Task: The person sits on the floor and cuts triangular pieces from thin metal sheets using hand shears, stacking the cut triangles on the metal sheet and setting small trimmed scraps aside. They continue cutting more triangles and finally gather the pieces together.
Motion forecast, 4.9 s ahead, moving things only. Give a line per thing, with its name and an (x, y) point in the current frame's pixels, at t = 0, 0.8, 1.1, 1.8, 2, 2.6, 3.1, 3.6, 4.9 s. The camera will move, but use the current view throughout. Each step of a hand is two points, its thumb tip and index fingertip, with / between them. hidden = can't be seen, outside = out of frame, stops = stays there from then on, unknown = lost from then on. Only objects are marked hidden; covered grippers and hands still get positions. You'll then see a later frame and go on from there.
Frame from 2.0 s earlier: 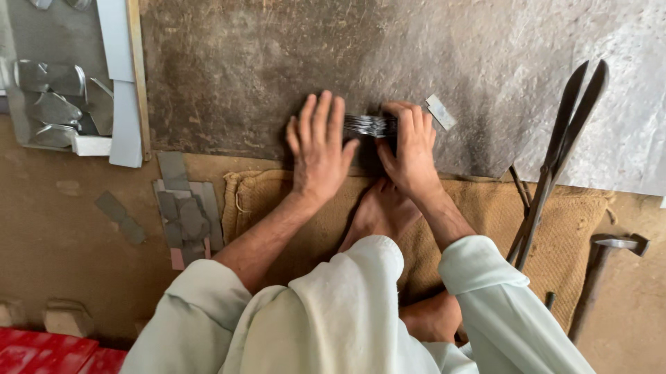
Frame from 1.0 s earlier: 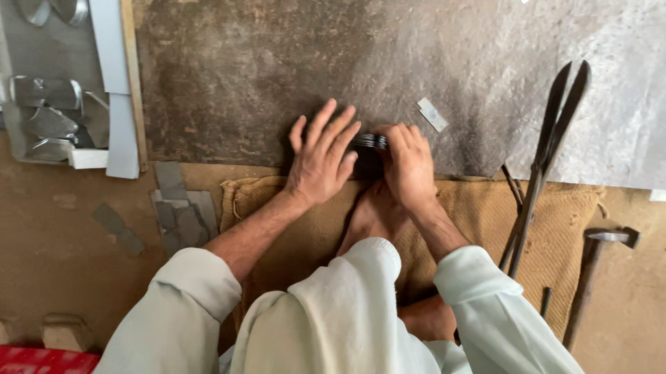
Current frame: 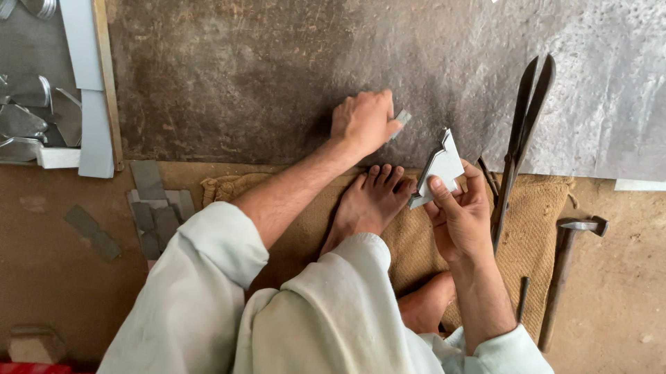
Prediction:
stack of triangular metal pieces: (440, 169) (405, 173) (389, 168) (335, 141) (162, 48) hidden hidden hidden (24, 58)
large black hand shears: (512, 162) (512, 162) (512, 162) (512, 162) (512, 162) (523, 175) stops
left hand: (395, 128)/(386, 107) (384, 172)/(394, 159) (367, 183)/(362, 162) (311, 167)/(315, 143) (394, 199)/(402, 169) (417, 217)/(423, 178) (420, 205)/(431, 178) (417, 218)/(426, 178) (391, 197)/(404, 170)
right hand: (437, 183)/(453, 163) (403, 189)/(411, 161) (381, 190)/(382, 157) (376, 176)/(404, 125) (482, 154)/(524, 131) (524, 178)/(562, 169) (525, 177)/(550, 168) (525, 173)/(544, 165) (524, 184)/(539, 182)

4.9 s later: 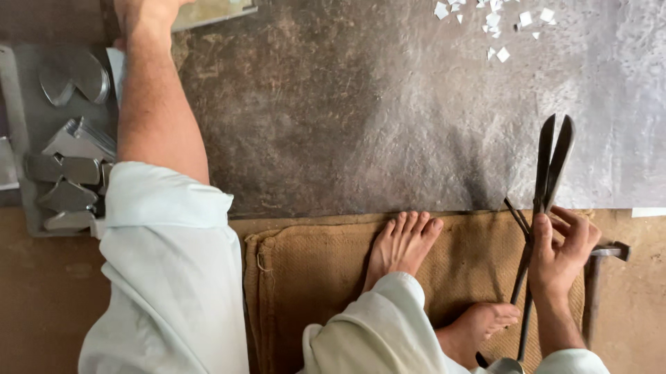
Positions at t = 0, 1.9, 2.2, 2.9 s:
large black hand shears: (540, 211) (526, 218) (528, 215) (521, 223)
flat greenish metal plate: (213, 10) outside outside (498, 74)
left hand: (416, 236)/(426, 210) outside unknown
right hand: (542, 218)/(555, 215) (519, 231)/(533, 219) (518, 228)/(536, 217) (503, 236)/(507, 234)

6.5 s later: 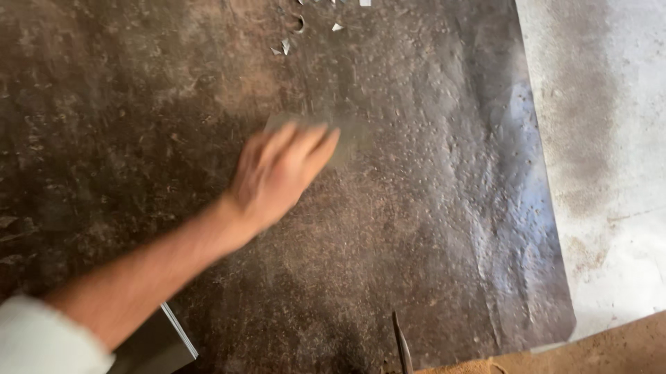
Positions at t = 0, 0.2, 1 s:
flat greenish metal plate: (321, 140) (287, 99) (139, 347)
left hand: (323, 137)/(326, 122) (289, 116)/(294, 105) outside/(52, 372)

